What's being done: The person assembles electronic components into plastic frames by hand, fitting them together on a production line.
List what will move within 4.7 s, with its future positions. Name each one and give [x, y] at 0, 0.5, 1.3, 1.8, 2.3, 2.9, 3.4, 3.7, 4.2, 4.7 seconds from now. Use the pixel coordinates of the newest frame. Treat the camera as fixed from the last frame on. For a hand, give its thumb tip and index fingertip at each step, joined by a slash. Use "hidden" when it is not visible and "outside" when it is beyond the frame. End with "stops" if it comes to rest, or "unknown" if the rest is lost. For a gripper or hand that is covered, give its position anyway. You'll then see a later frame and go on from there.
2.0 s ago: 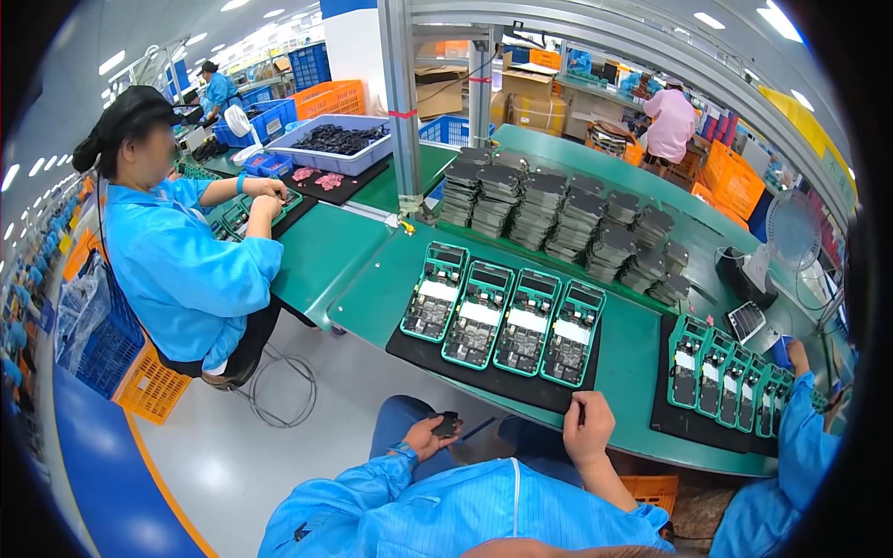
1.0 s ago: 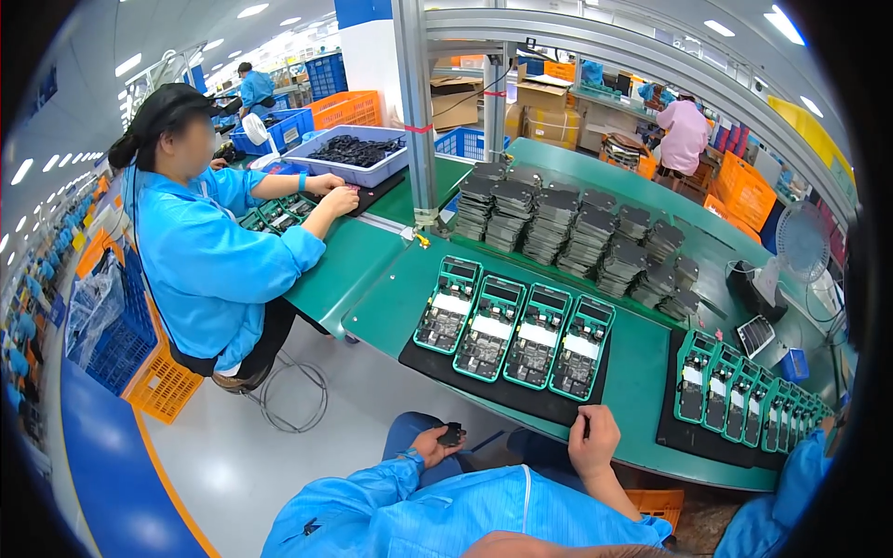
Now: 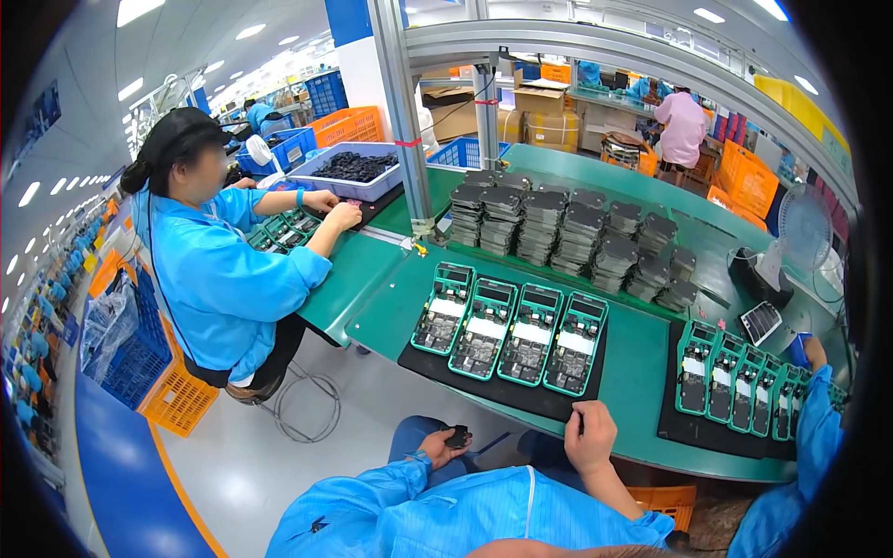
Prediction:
small stack of black plates: [456, 437] [464, 440] [534, 455] [405, 339] [424, 351] [471, 426] [459, 437] [481, 424] [526, 442] [510, 449]
bunch of black plates: [682, 289] [682, 289] [682, 289] [682, 289] [682, 289] [682, 289] [682, 289] [688, 285] [541, 436] [520, 445]
left hand: [452, 431]/[463, 431] [461, 439]/[471, 408] [532, 465]/[553, 409] [380, 338]/[401, 313] [398, 346]/[422, 321] [452, 412]/[477, 409] [434, 414]/[476, 419] [455, 398]/[498, 405] [513, 411]/[552, 422] [507, 438]/[529, 430]

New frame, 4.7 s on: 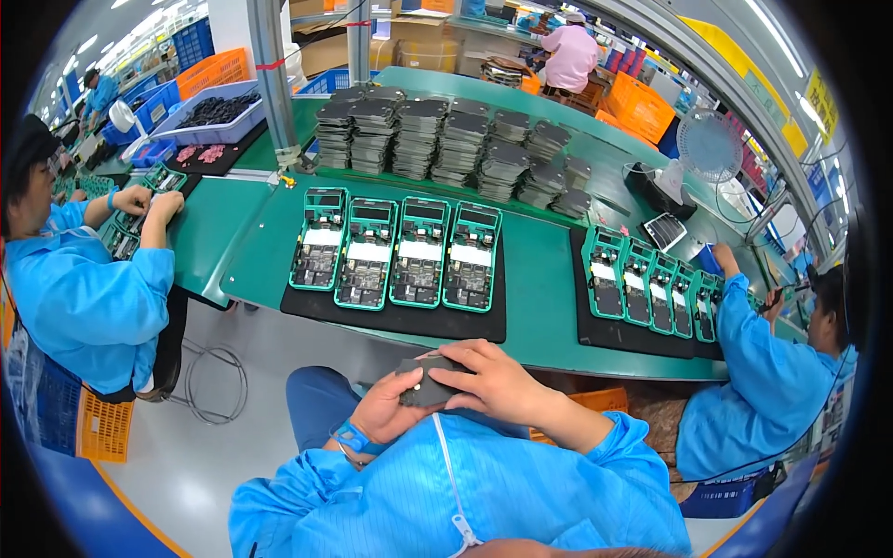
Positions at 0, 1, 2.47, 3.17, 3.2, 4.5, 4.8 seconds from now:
small stack of black plates: [424, 382] [406, 365] [347, 352] [332, 353] [331, 354] [289, 336] [284, 333]
black cover plate: hidden [467, 290] hidden [550, 299] stops
black cover plate: hidden hidden hidden [370, 342] [370, 338] [347, 273] [343, 274]
left hand: [417, 372]/[439, 358] [399, 367]/[416, 338] [332, 345]/[354, 325] [325, 350]/[340, 330] [325, 350]/[341, 330] [279, 334]/[292, 320] [279, 329]/[290, 316]
right hand: [451, 409]/[435, 376] [457, 346]/[450, 306] [393, 306]/[379, 275] [368, 360]/[347, 319] [367, 365]/[342, 327] [340, 305]/[324, 277] [383, 349]/[372, 330]

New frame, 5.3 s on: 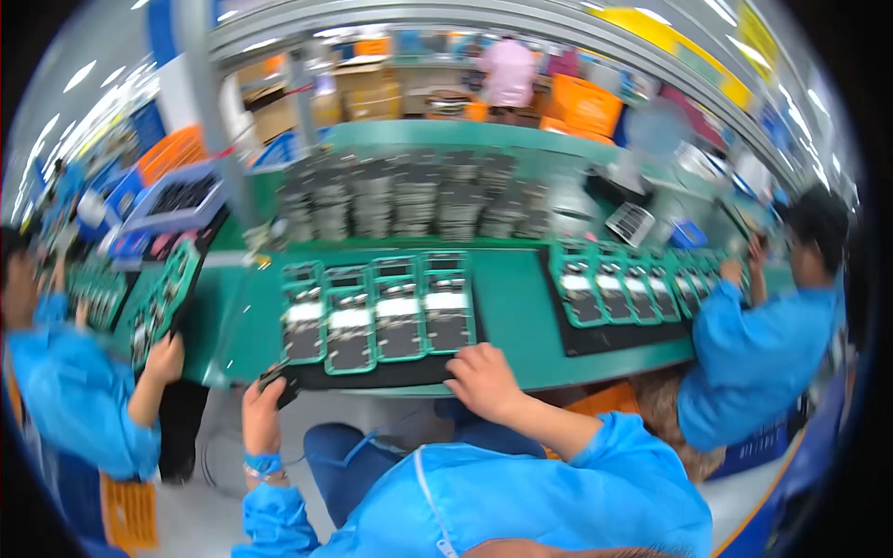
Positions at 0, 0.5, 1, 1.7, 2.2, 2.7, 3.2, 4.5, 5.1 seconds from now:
small stack of black plates: [278, 382] [332, 376] [332, 370] [337, 402] [387, 451] [381, 446] [393, 439] [338, 435] [209, 423]
black foam tray with four green frames: [380, 325] [451, 320] [459, 315] [461, 318] [459, 314] [458, 316] [454, 307] stops
black foam tray with four green frames: [165, 304] [165, 304] [165, 304] [165, 304] [165, 304] [165, 304] [165, 304] [199, 327] [235, 360]
left hand: [279, 383]/[281, 368] [327, 376]/[332, 363] [326, 369]/[334, 359] [333, 403]/[337, 386] [379, 444]/[394, 444] [379, 441]/[388, 440] [392, 433]/[400, 434] [328, 435]/[339, 420] [201, 429]/[204, 404]
right hand: [452, 385]/[454, 369] [516, 377]/[521, 364] [521, 381]/[528, 367] [533, 375]/[535, 367] [535, 371]/[536, 367] [539, 370]/[540, 365] [548, 362]/[548, 356] [280, 334]/[285, 336] [354, 364]/[362, 366]

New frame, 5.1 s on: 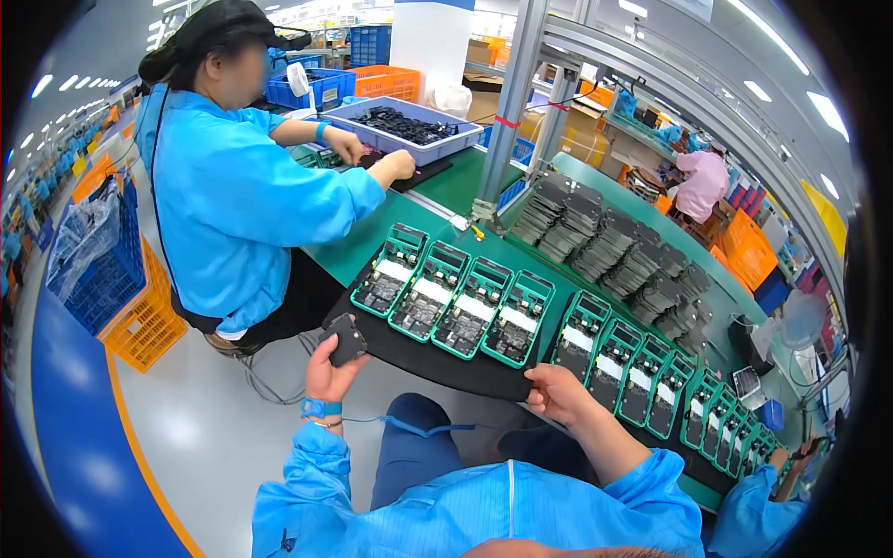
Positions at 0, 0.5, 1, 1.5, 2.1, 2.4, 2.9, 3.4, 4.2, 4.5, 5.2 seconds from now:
small stack of black plates: [343, 339] [348, 333] [345, 358] [446, 420] [511, 438] [520, 425] [518, 443] [605, 466] [599, 449] [593, 449] [575, 455]
black foam tray with four green frames: [446, 310] [447, 308] [470, 329] [569, 396] [599, 397] [595, 387] [600, 389] [612, 391] stops
black cover plate: hidden hidden hidden hidden hidden hidden hidden [621, 465] [652, 432] stops
left hand: [333, 339]/[349, 319] [342, 330]/[351, 314] [331, 358]/[341, 330] [431, 423]/[442, 390] [508, 439]/[516, 413] [517, 425]/[524, 405] [521, 441]/[529, 429] [611, 458]/[620, 465] [598, 451]/[609, 445] [595, 447]/[602, 442] [577, 443]/[590, 449]
right hand: [527, 372]/[534, 377] [525, 371]/[524, 355] [540, 401]/[546, 374] [630, 477]/[630, 449] [654, 467]/[655, 445] [653, 452]/[656, 435] [653, 458]/[662, 444] [606, 492]/[629, 470] [647, 453]/[654, 436] [645, 456]/[648, 441] [625, 446]/[631, 425]

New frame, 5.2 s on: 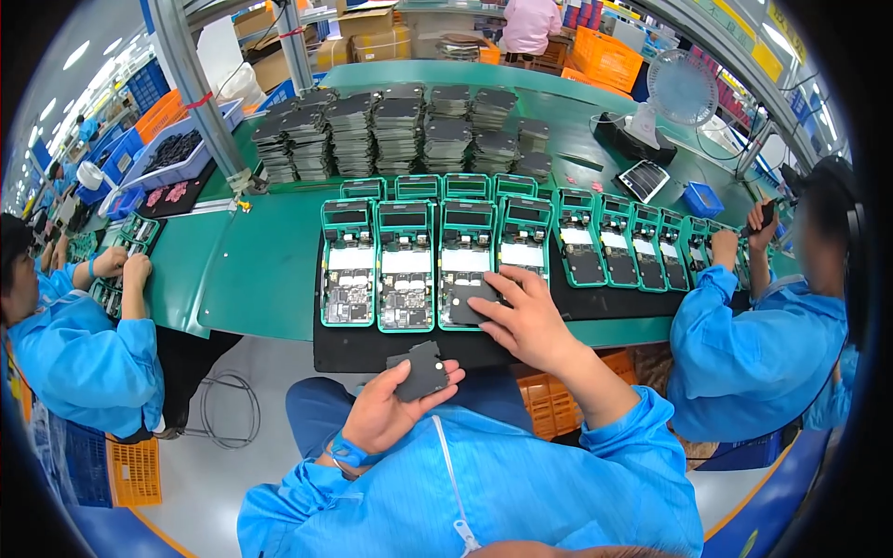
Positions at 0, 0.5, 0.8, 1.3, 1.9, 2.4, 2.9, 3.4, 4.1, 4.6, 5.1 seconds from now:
small stack of black plates: [417, 371] [406, 376] [401, 380] [393, 385] [387, 382] [385, 378] [381, 381] [370, 382] [346, 380] [339, 381] [370, 397]
black cover plate: hidden hidden hidden hidden hidden hidden hidden [370, 372] [343, 301] stops
right hand: [488, 329]/[476, 305] [481, 333]/[466, 311] [473, 340]/[461, 312] [464, 334]/[446, 301] [451, 361]/[431, 332] [440, 338]/[421, 311] [433, 333]/[415, 309] [406, 394]/[373, 368] [371, 324]/[355, 296] [402, 420]/[390, 414] [445, 374]/[434, 383]

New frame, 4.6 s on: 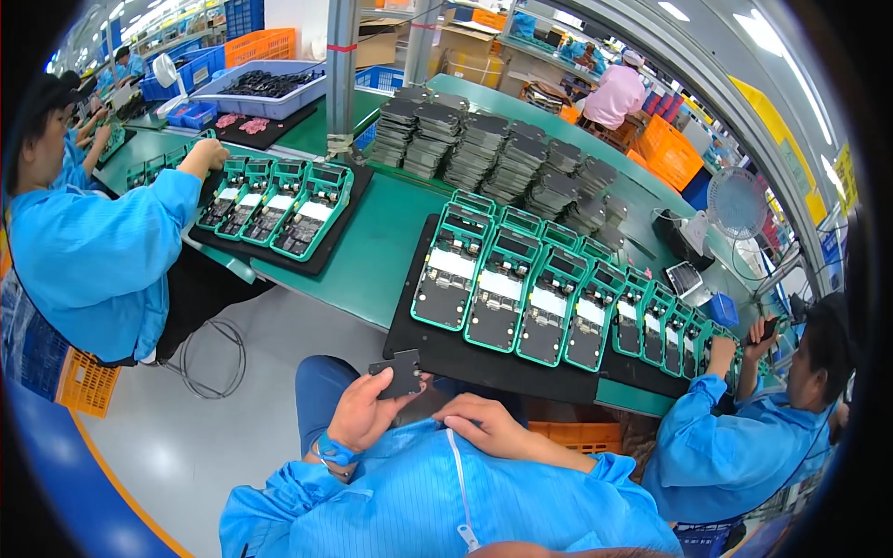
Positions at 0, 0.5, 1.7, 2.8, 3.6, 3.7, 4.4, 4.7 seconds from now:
small stack of black plates: [396, 374] [406, 397] [393, 378] [394, 375] [396, 377] [396, 378] [345, 364] [340, 324]
left hand: [388, 370]/[414, 366] [399, 392]/[422, 397] [383, 370]/[398, 371] [388, 370]/[406, 369] [390, 372]/[408, 370] [389, 372]/[408, 370] [330, 362]/[349, 351] [331, 320]/[352, 306]
right hand: [448, 428]/[437, 419] [493, 395]/[479, 401] [515, 394]/[499, 398] [517, 370]/[492, 385] [518, 366]/[491, 382] [518, 366]/[491, 381] [543, 383]/[520, 376] [606, 390]/[582, 373]

